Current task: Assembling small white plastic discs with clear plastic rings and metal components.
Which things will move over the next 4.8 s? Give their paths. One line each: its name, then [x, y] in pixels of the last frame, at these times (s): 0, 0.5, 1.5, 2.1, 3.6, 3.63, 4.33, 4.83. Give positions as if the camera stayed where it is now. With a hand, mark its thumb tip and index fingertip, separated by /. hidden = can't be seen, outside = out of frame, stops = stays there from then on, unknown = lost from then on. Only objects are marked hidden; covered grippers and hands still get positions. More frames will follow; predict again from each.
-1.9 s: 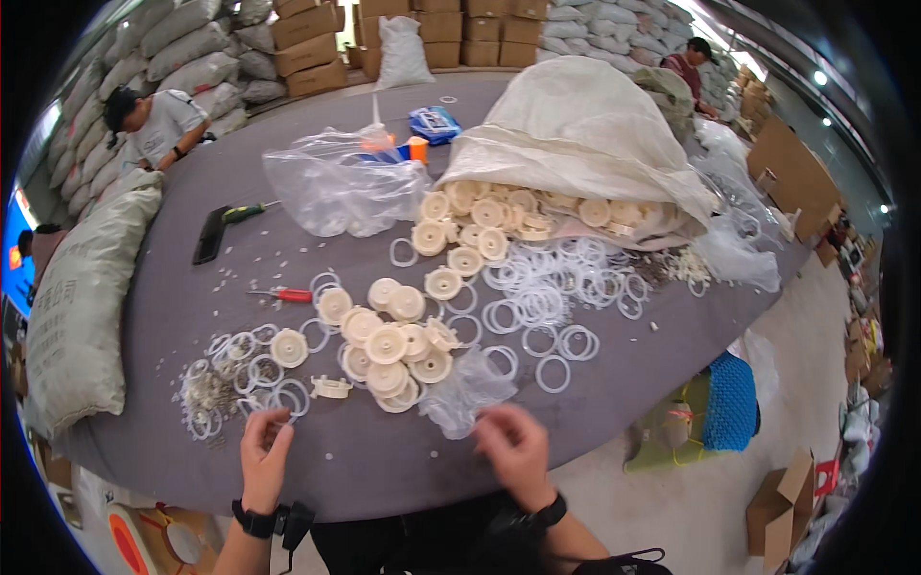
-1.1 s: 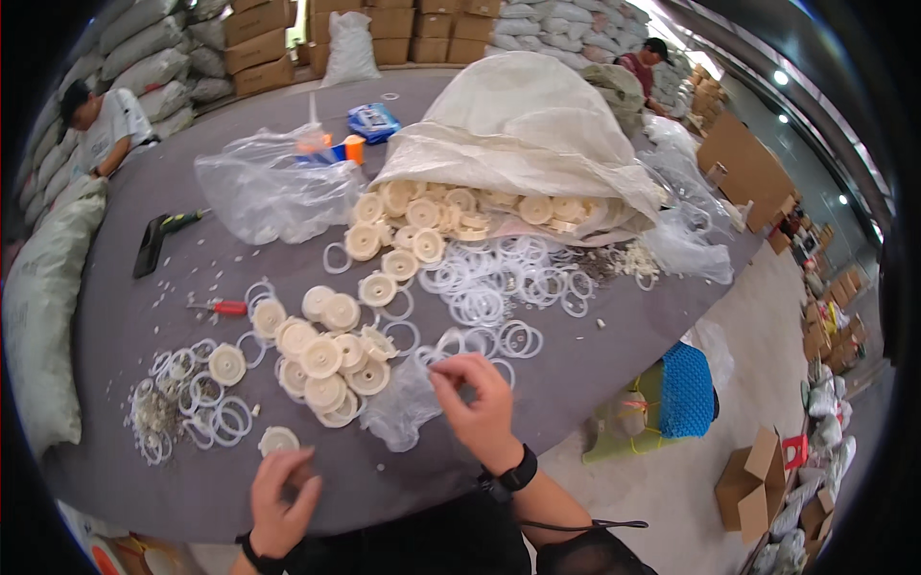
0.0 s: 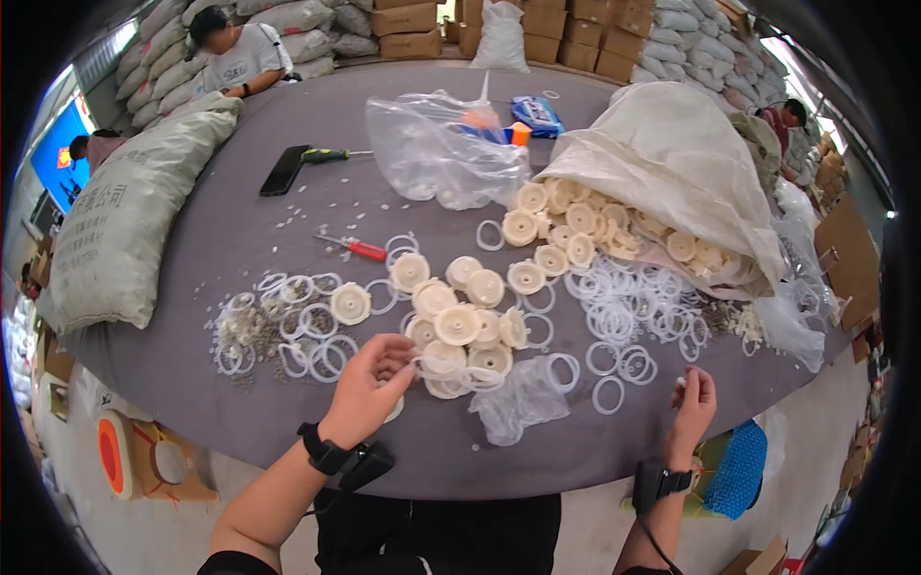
clear plastic ring: [436, 368] [419, 390] [428, 398] stops
small metal spring: hidden [414, 418] hidden [422, 424] [379, 437] [380, 436] hidden hidden
left hand: [410, 367]/[412, 351] [404, 410]/[405, 397] [382, 383]/[390, 374] [411, 424]/[423, 409] [374, 437]/[376, 426] [372, 437]/[375, 427] [323, 436]/[335, 452] [314, 442]/[307, 444]
right hand: [686, 372]/[681, 373] [421, 429]/[421, 414] [439, 423]/[444, 415] [437, 422]/[440, 422] [702, 363]/[712, 349] [698, 363]/[708, 349] [394, 373]/[388, 357] [284, 355]/[277, 347]

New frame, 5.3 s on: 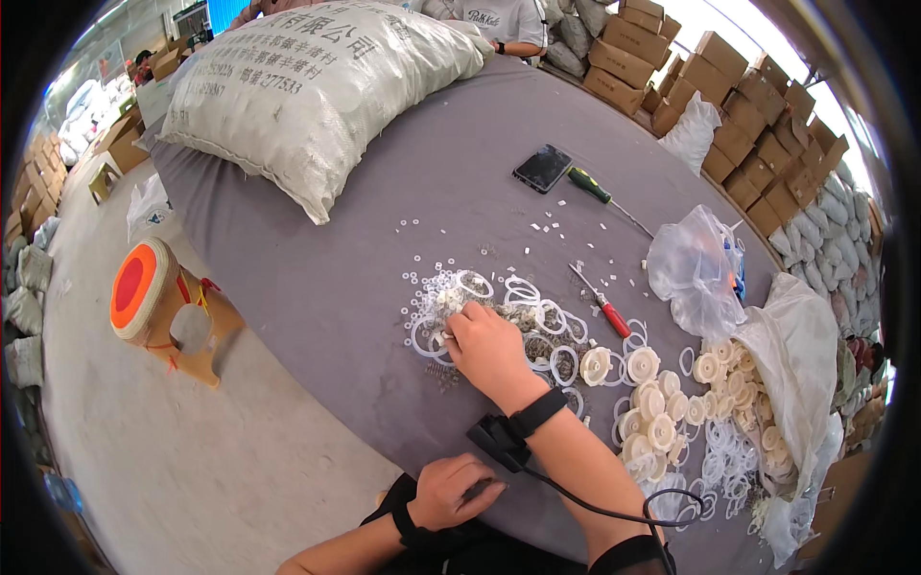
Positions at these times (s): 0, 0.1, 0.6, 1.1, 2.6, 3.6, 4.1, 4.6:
small metal spring: hidden hidden [523, 473] [558, 501] [606, 509] [657, 527] [652, 522] [648, 524]
small white plastic plug: hidden [448, 335] [538, 485] [565, 512] [607, 504] [657, 522] [653, 517] [649, 519]
white plastic disc: hidden hidden hidden hidden [674, 444] [656, 439] [656, 433] [655, 427]
left hand: [497, 482]/[490, 478] [496, 482]/[489, 477] [507, 468]/[519, 453] [549, 499]/[555, 487] [624, 414]/[655, 396] [637, 440]/[650, 431] [637, 452]/[648, 448] [650, 463]/[662, 459]
right hand: [452, 337]/[456, 334] [455, 338]/[460, 332] [543, 481]/[541, 475] [573, 507]/[570, 497] [607, 510]/[608, 503] [654, 526]/[660, 521] [652, 522]/[657, 516] [644, 524]/[651, 518]

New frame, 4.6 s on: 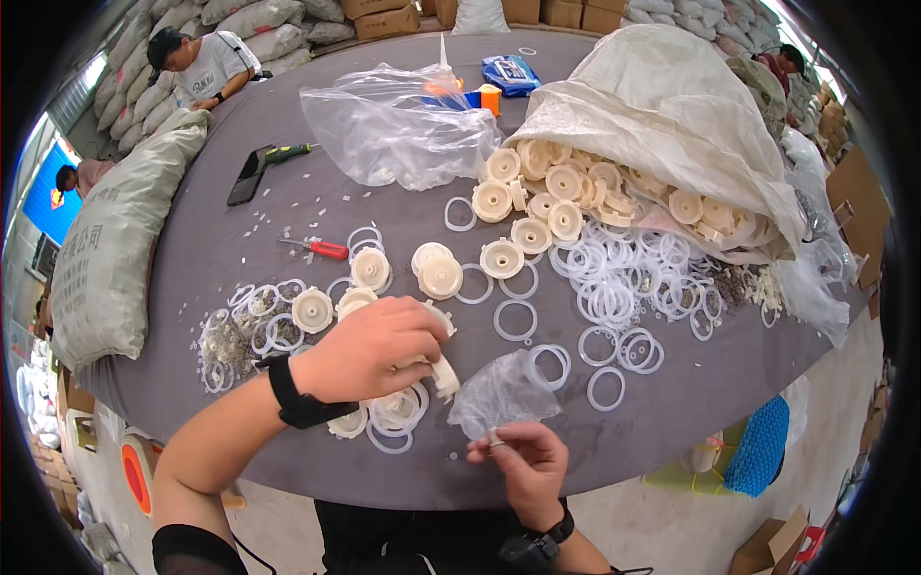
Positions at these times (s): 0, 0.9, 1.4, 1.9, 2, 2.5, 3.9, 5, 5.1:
white plastic disc: [443, 374] [376, 466] [370, 475] [402, 467] [399, 467] [393, 462] [354, 530] [373, 504] [374, 493]
small white plastic plug: [494, 436] [387, 475] hidden hidden hidden hidden hidden hidden hidden
left hand: [423, 374]/[429, 362] [370, 476]/[355, 475] [366, 491]/[349, 488] [254, 420]/[251, 411] [219, 398]/[216, 393] [202, 383]/[202, 380] [343, 515]/[356, 503] [362, 527]/[364, 495] [360, 511]/[364, 483]
right hand: [493, 445]/[494, 434] [399, 484]/[391, 473] [393, 479]/[403, 448] [417, 463]/[409, 446] [423, 461]/[407, 448] [415, 457]/[402, 447] [380, 520]/[368, 510] [393, 506]/[386, 491] [393, 501]/[388, 482]

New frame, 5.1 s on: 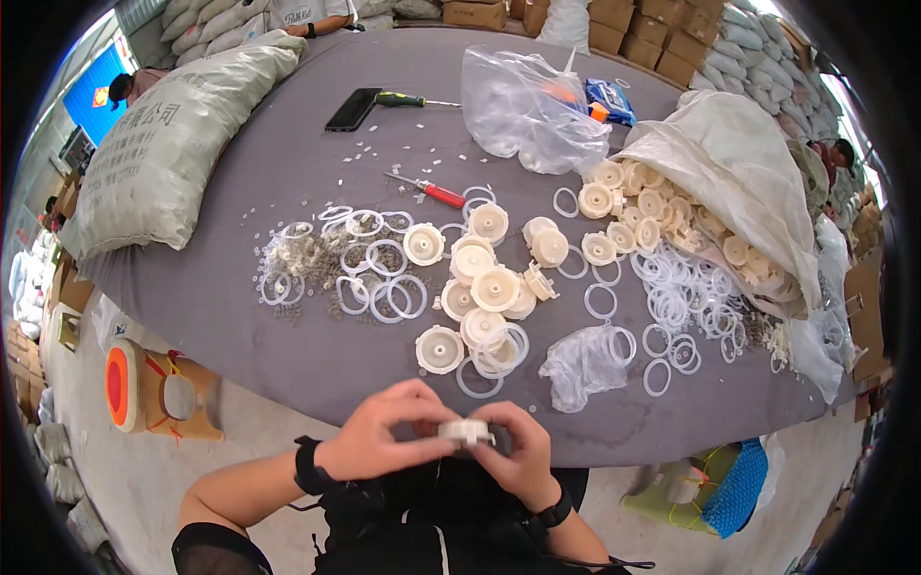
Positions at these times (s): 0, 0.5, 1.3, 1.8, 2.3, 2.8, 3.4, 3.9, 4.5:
white plastic disc: [465, 431] [447, 299] stops
clear plastic ring: hidden hidden hidden hidden hidden hidden [399, 296] [384, 305] [401, 346]
small white plastic plug: hidden hidden hidden hidden hidden [350, 311] [446, 407] [449, 406] [418, 360]
white plastic disc: [599, 247] [599, 247] [577, 222] stops
left hand: [448, 449]/[457, 419] [398, 353]/[402, 325] [374, 372]/[377, 359] [299, 292]/[300, 285] [281, 292]/[282, 284] [318, 330]/[312, 319] [395, 330]/[407, 319] [375, 307]/[376, 304] [378, 339]/[381, 338]
right hand: [470, 446]/[474, 424] [584, 345]/[589, 327] [573, 241]/[584, 205] [502, 369]/[503, 345] [453, 431]/[449, 423] [436, 421]/[431, 405] [452, 413]/[450, 405] [450, 414]/[447, 403] [415, 371]/[415, 353]

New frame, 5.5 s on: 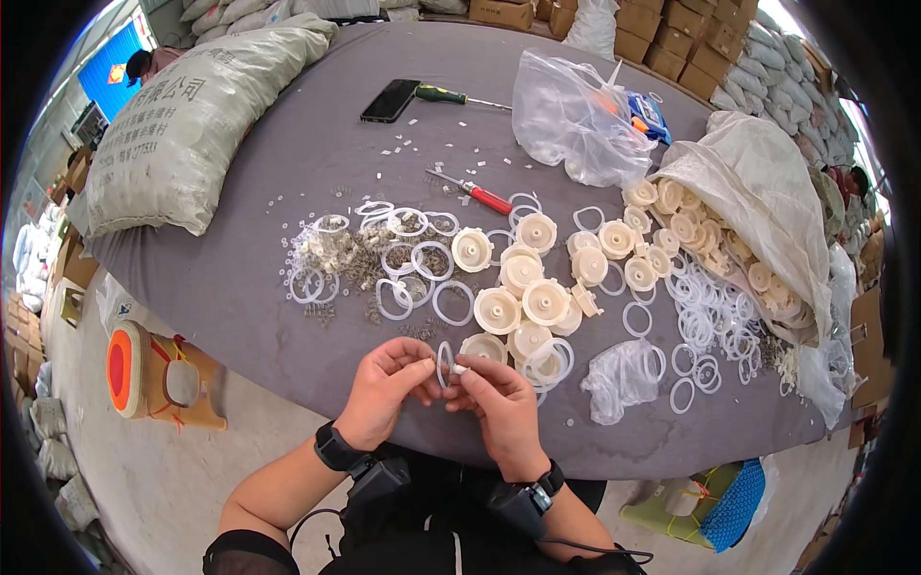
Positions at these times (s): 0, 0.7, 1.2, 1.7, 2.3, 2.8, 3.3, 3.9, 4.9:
clear plastic ring: [445, 365] [444, 393] hidden hidden hidden hidden hidden hidden hidden
small white plastic plug: [460, 369] [460, 396] [481, 368] [561, 374] [597, 373] [589, 385] [557, 354] hidden [664, 348]
white plastic disc: [586, 300] [586, 300] [586, 300] [586, 300] [578, 309] [603, 348] [603, 348] [622, 309] [644, 273]
left hand: [428, 363]/[433, 358] [443, 376]/[450, 370] [436, 344]/[444, 322] [578, 301]/[574, 277] [569, 306]/[560, 290] [555, 286]/[573, 268] [505, 401]/[550, 329] [522, 308]/[572, 255] [500, 293]/[511, 271]
right hand: [467, 373]/[454, 358] [461, 403]/[454, 377] [484, 376]/[481, 362] [558, 385]/[561, 368] [598, 382]/[597, 362] [587, 395]/[590, 375] [552, 363]/[560, 343] [635, 317]/[626, 299] [672, 355]/[667, 339]

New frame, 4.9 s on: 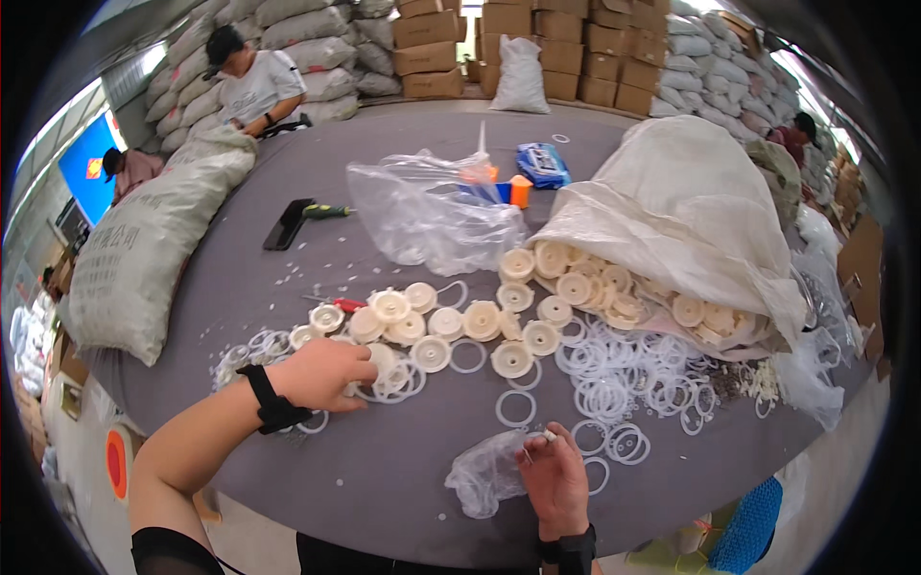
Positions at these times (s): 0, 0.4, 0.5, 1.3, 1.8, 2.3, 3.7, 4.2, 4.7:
small white plastic plug: [550, 436] [577, 433] [577, 434] [561, 437] hidden hidden hidden hidden hidden
large white woven sack: [676, 208] [676, 208] [676, 208] [676, 208] [696, 224] [682, 215] [678, 219] stops
left hand: [362, 405]/[370, 384] [535, 283]/[518, 241] [532, 293]/[519, 258] [560, 275]/[566, 246] [716, 344]/[725, 321] [667, 297]/[676, 265] [650, 279]/[662, 253] unknown
right hand: [561, 441]/[553, 426] [586, 440]/[583, 426] [585, 441]/[582, 428] [565, 441]/[567, 427] [574, 427]/[586, 407] [576, 419]/[587, 403] [583, 418]/[597, 405] stops

